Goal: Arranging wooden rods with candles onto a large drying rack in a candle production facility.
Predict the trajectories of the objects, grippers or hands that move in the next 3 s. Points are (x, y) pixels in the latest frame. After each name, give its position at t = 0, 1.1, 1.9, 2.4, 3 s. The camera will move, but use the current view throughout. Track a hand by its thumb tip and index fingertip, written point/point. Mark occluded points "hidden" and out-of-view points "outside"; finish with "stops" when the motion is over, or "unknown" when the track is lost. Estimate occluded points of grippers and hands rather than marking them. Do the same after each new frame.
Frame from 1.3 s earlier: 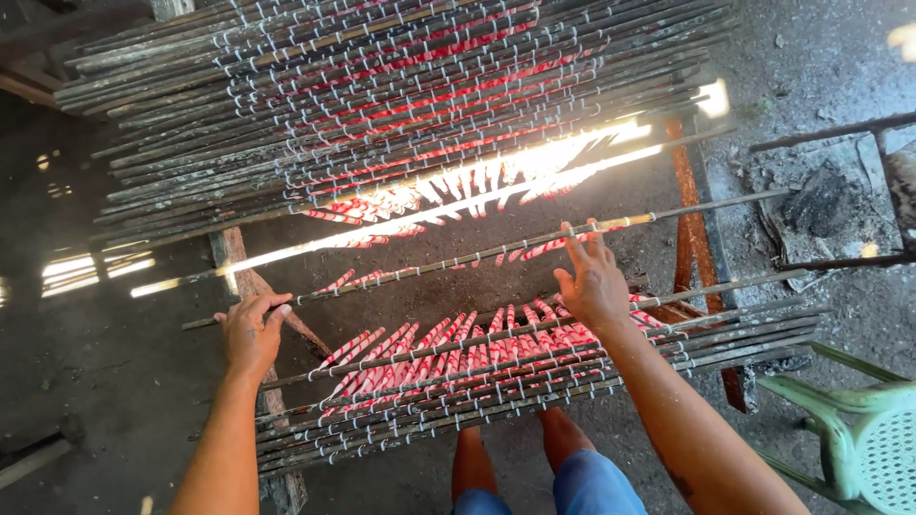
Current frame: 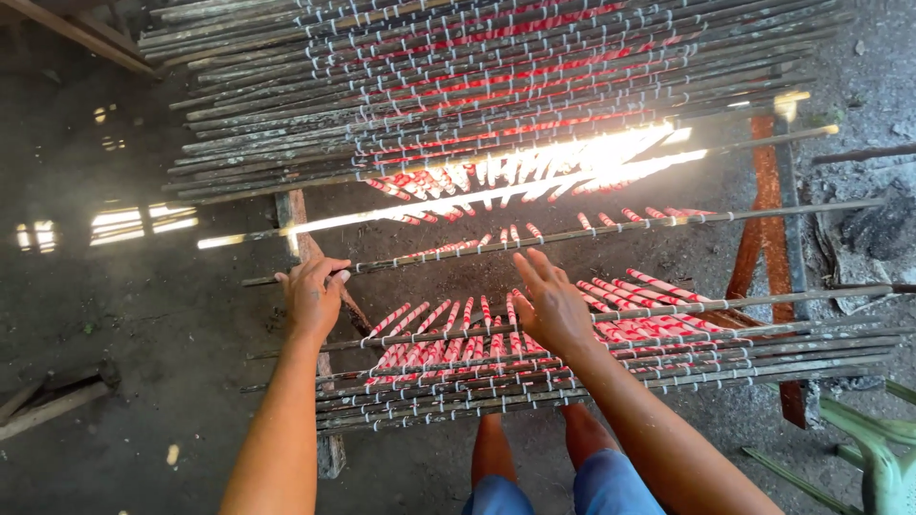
wooden rod with red-and-white candles: (551, 237) (511, 243) (504, 244) (520, 244) (532, 255)
right hand: (518, 299)/(518, 259) (409, 314)/(406, 271) (422, 299)/(428, 262) (446, 300)/(454, 262) (540, 350)/(537, 301)

